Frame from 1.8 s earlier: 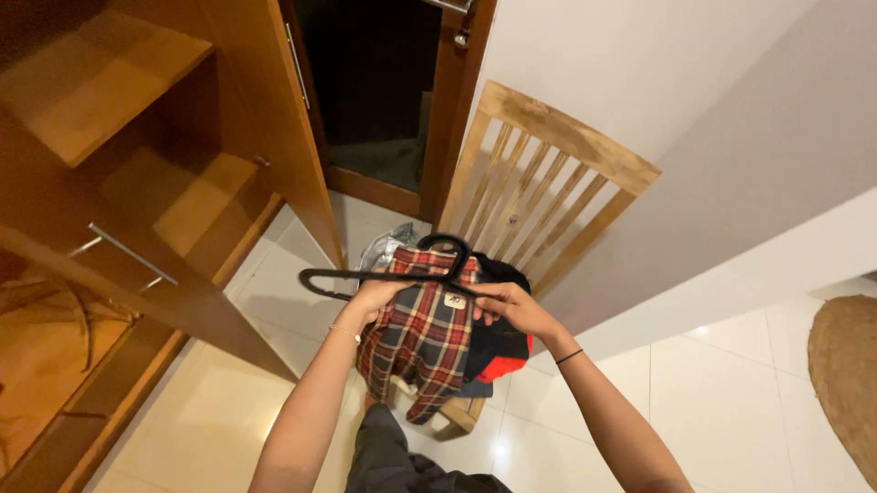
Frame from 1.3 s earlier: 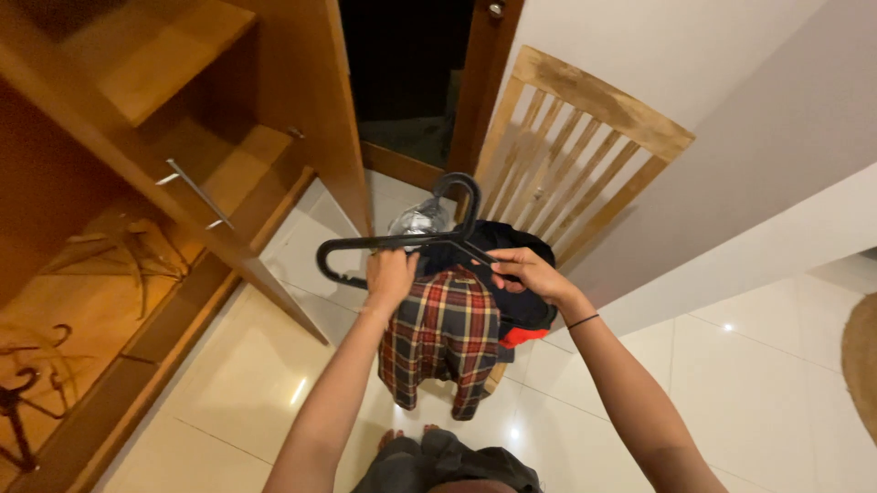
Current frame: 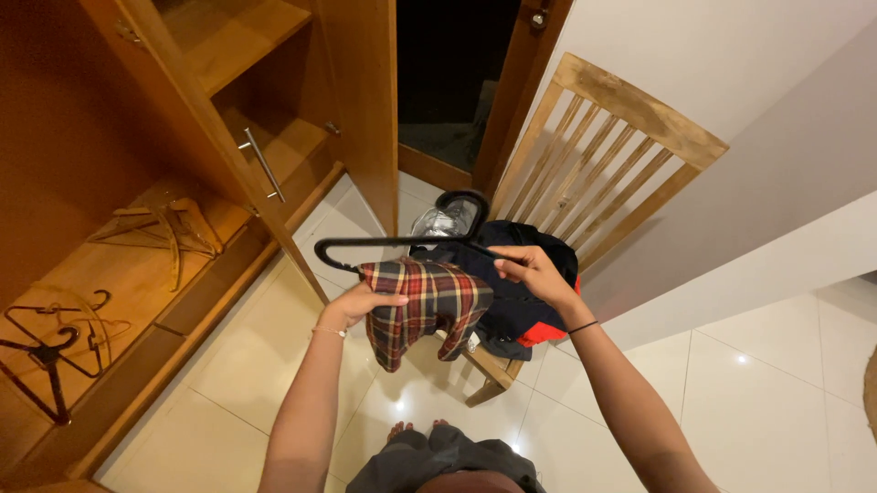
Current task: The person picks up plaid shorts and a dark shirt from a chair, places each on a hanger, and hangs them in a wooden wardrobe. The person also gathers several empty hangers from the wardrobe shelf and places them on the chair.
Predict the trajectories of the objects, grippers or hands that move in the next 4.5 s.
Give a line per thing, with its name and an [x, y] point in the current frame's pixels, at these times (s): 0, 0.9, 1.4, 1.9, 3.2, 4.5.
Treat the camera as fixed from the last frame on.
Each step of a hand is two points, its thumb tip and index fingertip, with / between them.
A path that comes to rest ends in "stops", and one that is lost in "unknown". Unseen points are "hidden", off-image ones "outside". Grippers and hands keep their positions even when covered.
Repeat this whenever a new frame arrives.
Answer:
red and navy plaid shorts: [425, 304] [427, 280] [413, 292] [430, 271] [430, 288] [314, 342]
thick black plastic hanger: [462, 244] [450, 228] [456, 229] [445, 228] [452, 208] [265, 231]
left hand: [415, 303]/[406, 275] [405, 264]/[402, 268] [392, 261]/[373, 264] [422, 213]/[371, 207] [436, 280]/[472, 245] [269, 325]/[266, 329]
right hand: [498, 263]/[485, 247] [483, 248]/[472, 232] [490, 251]/[481, 235] [480, 252]/[469, 238] [487, 237]/[477, 222] [335, 260]/[310, 252]

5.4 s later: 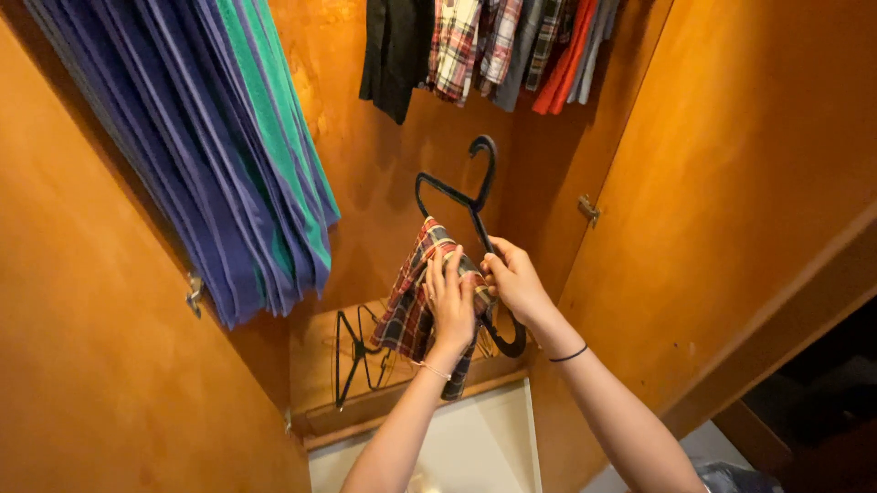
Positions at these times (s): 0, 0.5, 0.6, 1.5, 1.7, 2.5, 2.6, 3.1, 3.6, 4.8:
red and navy plaid shorts: [418, 301] [460, 232] [462, 206] [407, 133] [392, 129] [392, 111] [385, 92] [390, 13] outside outside
thick black plastic hanger: [473, 210] [461, 93] [461, 73] [403, 20] [389, 5] outside outside outside outside outside
wooden hanger with dark garment: [395, 48] [395, 48] [395, 48] outside outside outside outside outside outside outside
left hand: [467, 273]/[461, 247] [441, 96]/[426, 85] [456, 34]/[421, 19] outside outside outside outside outside outside [425, 23]/outside
right hand: [485, 254]/[475, 238] [477, 134]/[466, 122] [480, 110]/[469, 99] [427, 57]/[421, 45] [414, 42]/[406, 30] [410, 17]/[404, 4] outside outside outside [452, 5]/outside

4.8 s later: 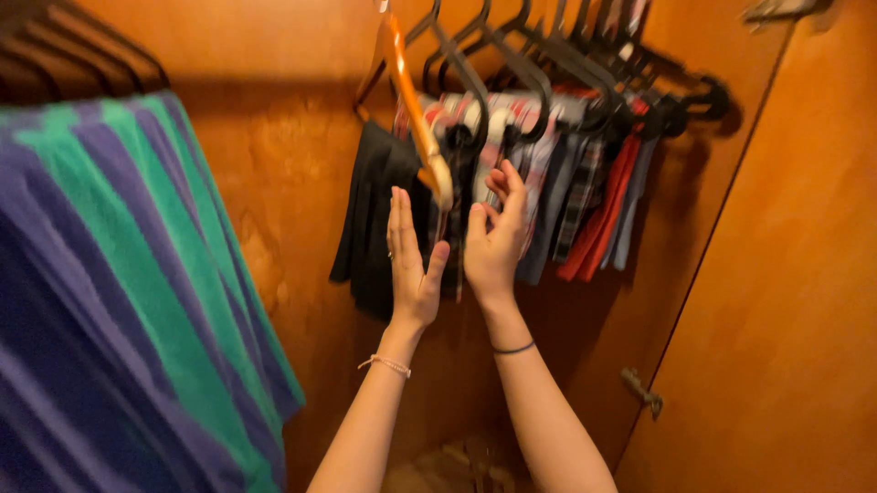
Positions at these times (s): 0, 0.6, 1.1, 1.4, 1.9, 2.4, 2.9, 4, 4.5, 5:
left hand: [446, 242]/[404, 191] [414, 417]/[410, 396] outside outside outside outside outside outside outside outside
right hand: [478, 207]/[506, 163] [412, 416]/[407, 391] outside outside outside outside outside outside outside outside

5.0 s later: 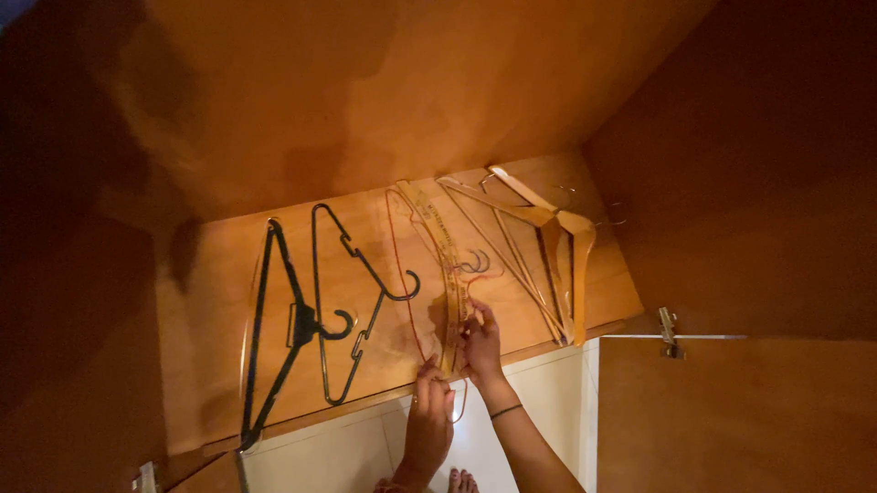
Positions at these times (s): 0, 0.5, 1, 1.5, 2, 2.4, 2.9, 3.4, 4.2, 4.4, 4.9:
red wire hanger: [433, 290] [446, 272] [444, 259] [444, 259] [444, 259] [444, 259] [444, 259] [444, 259] hidden hidden hidden
wooden hanger with crossbar: [543, 225] [543, 225] [549, 223] [621, 222] [537, 262] [500, 277] [492, 310] outside hidden hidden hidden
wooden hanger with crossbar: [580, 229] [580, 229] [580, 229] [580, 229] [580, 229] [586, 231] [626, 217] [767, 302] hidden hidden hidden
left hand: [451, 391]/[452, 393] [452, 360]/[451, 326] [468, 361]/[470, 330] [526, 351]/[527, 321] [481, 319]/[518, 239] [457, 324]/[450, 281] [481, 396]/[430, 334] outside unknown
right hand: [470, 317]/[467, 304] [501, 292]/[492, 279] [570, 303]/[574, 289] [624, 324]/[635, 324] [583, 339]/[589, 331] [592, 327]/[597, 300] [611, 312]/[623, 311] [753, 465]/[728, 475] unknown

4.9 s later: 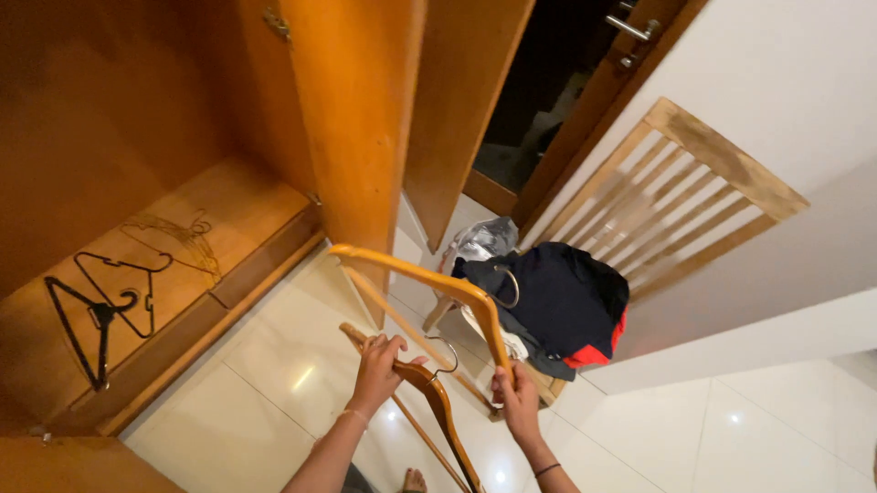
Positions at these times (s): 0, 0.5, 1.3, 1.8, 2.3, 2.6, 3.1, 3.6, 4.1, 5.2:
wooden hanger with crossbar: [429, 389] [447, 360] [414, 343] [428, 337] [481, 307] [547, 290] [492, 204] [425, 174] [424, 194] [411, 228]
wooden hanger with crossbar: [476, 300] [496, 239] [434, 196] [426, 213] [420, 218] stops
left hand: [427, 361]/[403, 355] [436, 330]/[416, 328] [396, 311]/[378, 314] [406, 299]/[393, 306] [456, 278]/[442, 285] [496, 280]/[493, 232] [448, 268]/[451, 230] [417, 261]/[421, 231] [402, 280]/[402, 252] [198, 337]/[180, 321]
right hand: [500, 368]/[499, 380] [509, 309]/[505, 310] [447, 227]/[443, 234] [436, 273]/[447, 251] [503, 315]/[472, 334] [565, 314]/[565, 328] [497, 228]/[498, 198] [425, 187]/[419, 158] [424, 213]/[429, 192] [201, 317]/[181, 309]

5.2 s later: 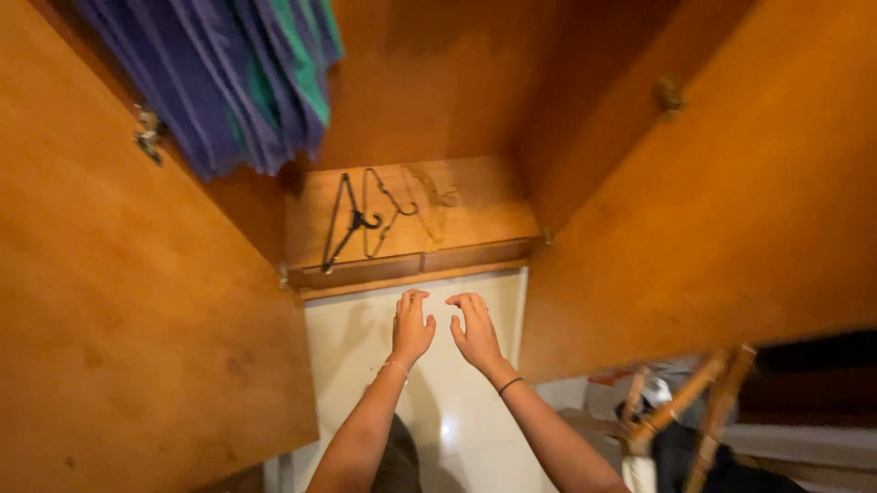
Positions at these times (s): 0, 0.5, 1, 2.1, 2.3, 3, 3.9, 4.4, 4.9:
red wire hanger: hidden [422, 205] [422, 205] [422, 205] [422, 205] [423, 202] [414, 205] [454, 244] [530, 395]
black triangular plastic hanger: [354, 220] [354, 220] [354, 220] [353, 224] [357, 213] [381, 209] [395, 188] [446, 235] [532, 382]
thin black notched hanger: [386, 212] [386, 212] [386, 212] [393, 214] [393, 215] [389, 215] [400, 194] [449, 240] [537, 394]
left hand: [430, 320]/[428, 299] [356, 261]/[352, 251] [346, 262]/[340, 249] [348, 251]/[343, 251] [358, 239]/[359, 241] [388, 233]/[388, 233] [404, 215]/[404, 215] [458, 251]/[457, 248] [547, 422]/[546, 408]
right hand: [455, 319]/[448, 304] [397, 256]/[395, 254] [387, 249]/[388, 250] [387, 245]/[385, 241] [388, 244]/[387, 240] [421, 237]/[422, 225] [421, 233]/[420, 230] [453, 302]/[455, 290] [541, 404]/[549, 395]

